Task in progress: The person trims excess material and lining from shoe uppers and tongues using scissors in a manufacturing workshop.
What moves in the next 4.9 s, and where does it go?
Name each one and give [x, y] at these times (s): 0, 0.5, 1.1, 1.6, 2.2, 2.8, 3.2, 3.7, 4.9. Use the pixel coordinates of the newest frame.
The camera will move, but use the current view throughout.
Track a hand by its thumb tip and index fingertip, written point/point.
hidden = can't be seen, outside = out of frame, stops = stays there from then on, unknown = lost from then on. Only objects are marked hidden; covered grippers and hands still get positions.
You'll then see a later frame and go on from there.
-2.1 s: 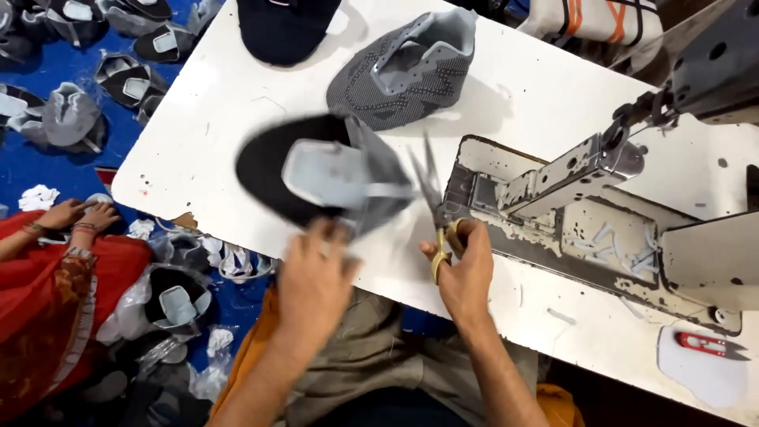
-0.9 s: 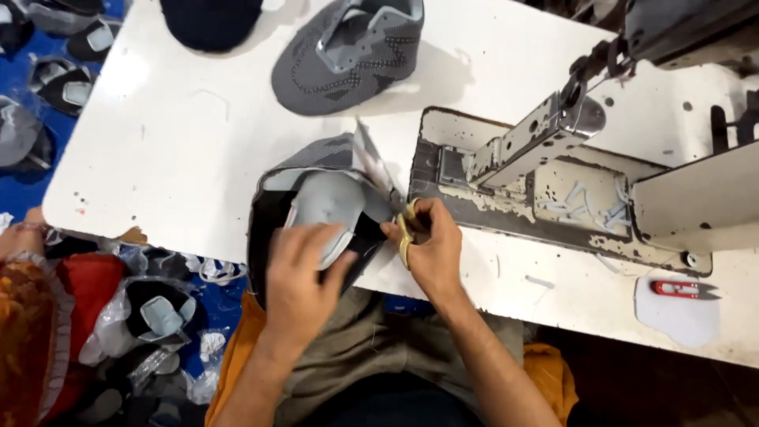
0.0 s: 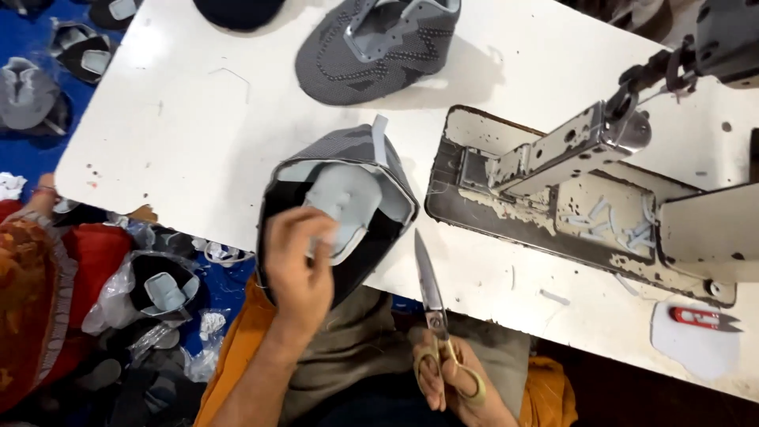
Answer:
grey knit shoe upper: [337, 208] [338, 213] [337, 203] [335, 205] [334, 206] [332, 209] [331, 209] [335, 214] outside
large scissors with brass handles: [435, 320] [411, 311] [408, 343] [383, 347] [383, 335] [384, 337] [379, 332] [379, 336] hidden
left hand: [337, 228]/[337, 223] [288, 269]/[306, 274] [322, 291]/[309, 274] [309, 277]/[297, 280] [307, 282]/[295, 282] [298, 279]/[287, 282] [278, 257]/[260, 239] [275, 227]/[247, 199] outside
right hand: [450, 355]/[433, 364] [416, 330]/[410, 349] [442, 367]/[404, 373] [416, 364]/[407, 389] [431, 347]/[393, 374] [428, 351]/[392, 375] [413, 347]/[388, 368] [404, 363]/[390, 376] unknown

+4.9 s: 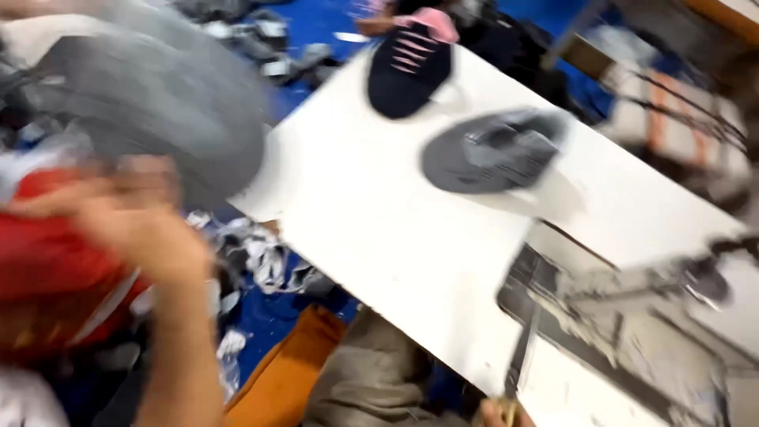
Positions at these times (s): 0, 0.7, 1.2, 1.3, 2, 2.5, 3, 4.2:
grey knit shoe upper: [492, 152] [500, 157] [469, 266] [469, 258] [470, 253] [470, 253] [465, 253] [463, 253]
large scissors with brass handles: hidden [531, 329] [542, 369] [511, 381] [460, 363] [458, 353] [459, 348] [480, 328]
left hand: [200, 187]/[163, 178] [480, 201]/[471, 164] [421, 245]/[420, 224] [421, 242]/[422, 219] [436, 269]/[431, 265] [428, 266]/[431, 257] [410, 252]/[411, 249] [463, 251]/[459, 245]

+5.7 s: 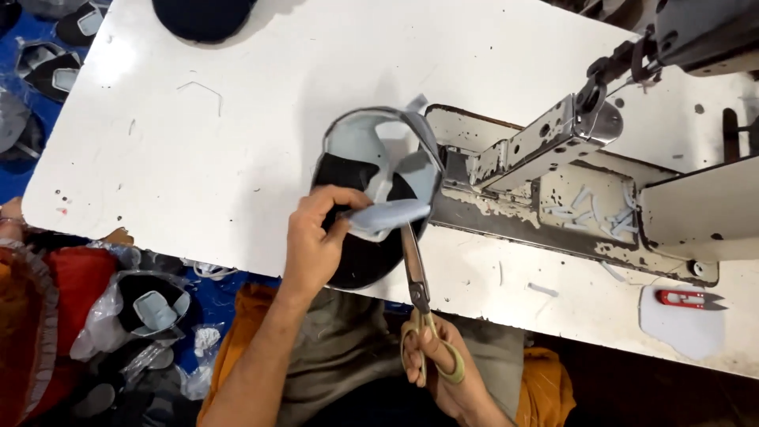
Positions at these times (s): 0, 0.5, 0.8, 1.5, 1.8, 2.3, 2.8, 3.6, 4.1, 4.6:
grey knit shoe upper: [375, 196] [371, 196] [374, 186] [364, 184] [364, 184] [363, 184] [363, 183] [369, 189] [366, 173] [370, 176]
large scissors with brass handles: [419, 297] [415, 318] [409, 318] [398, 332] [398, 328] [403, 311] [399, 312] [409, 299] [401, 302] [404, 304]
left hand: [348, 222]/[355, 202] [352, 234]/[351, 228] [332, 263]/[349, 237] [342, 246]/[331, 246] [340, 244]/[330, 245] [343, 247]/[330, 245] [342, 246]/[331, 245] [244, 225]/[240, 210] [341, 212]/[330, 194] [344, 221]/[331, 194]
right hand: [422, 324]/[411, 338] [411, 354]/[412, 359] [392, 347]/[402, 348] [424, 360]/[402, 370] [426, 357]/[411, 373] [449, 322]/[416, 357] [449, 326]/[412, 360] [425, 326]/[401, 335] [412, 338]/[404, 348] [405, 327]/[407, 345]

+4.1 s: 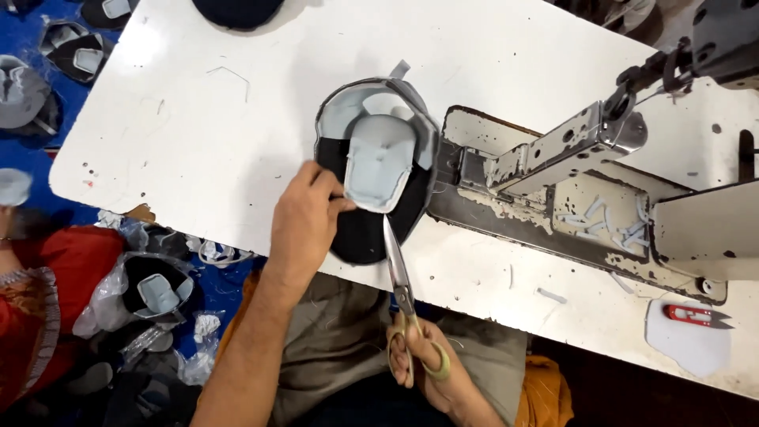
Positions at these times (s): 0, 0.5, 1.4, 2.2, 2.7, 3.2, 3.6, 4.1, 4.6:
grey knit shoe upper: [375, 168] [379, 171] [338, 197] [375, 208] [378, 204] [378, 204] [380, 197] [376, 204] [371, 193]
large scissors with brass handles: [403, 299] [406, 301] [452, 310] [434, 311] [393, 319] [402, 307] [420, 327] [385, 287] [433, 309]
left hand: [347, 207]/[337, 188] [351, 215]/[340, 188] [346, 264]/[349, 249] [344, 225]/[310, 182] [331, 215]/[326, 213] [310, 210]/[307, 215] [366, 244]/[355, 223] [314, 217]/[312, 218] [335, 227]/[320, 209]
right hand: [414, 335]/[404, 346] [406, 325]/[406, 342] [431, 344]/[428, 348] [414, 347]/[419, 351] [416, 346]/[396, 358] [421, 335]/[399, 346] [443, 364]/[408, 357] [411, 324]/[389, 335] [406, 344]/[417, 337]

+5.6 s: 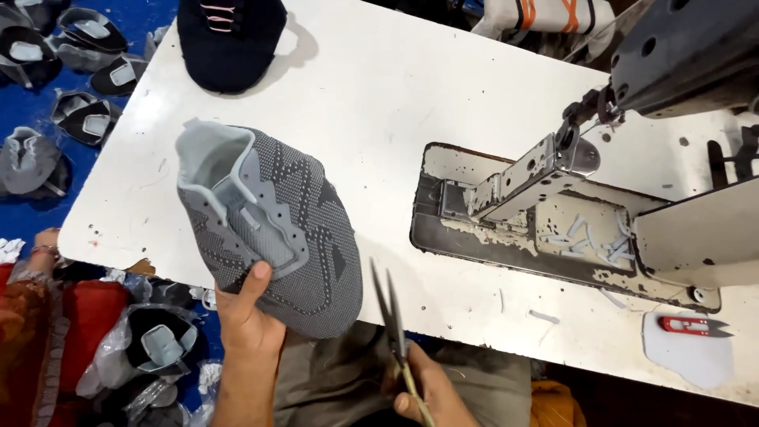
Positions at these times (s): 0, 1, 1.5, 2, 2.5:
grey knit shoe upper: [270, 228] [291, 273] [277, 272] [362, 232] [374, 234]
large scissors with brass handles: [397, 346] [398, 333] [411, 333] stops
left hand: [264, 269]/[248, 236] [272, 315]/[267, 275] [267, 313]/[254, 275] [382, 298]/[365, 272] [357, 286]/[342, 253]
right hand: [401, 391]/[390, 366] [374, 366]/[415, 349] [389, 358]/[417, 358] [395, 367]/[405, 365] [396, 362]/[406, 366]

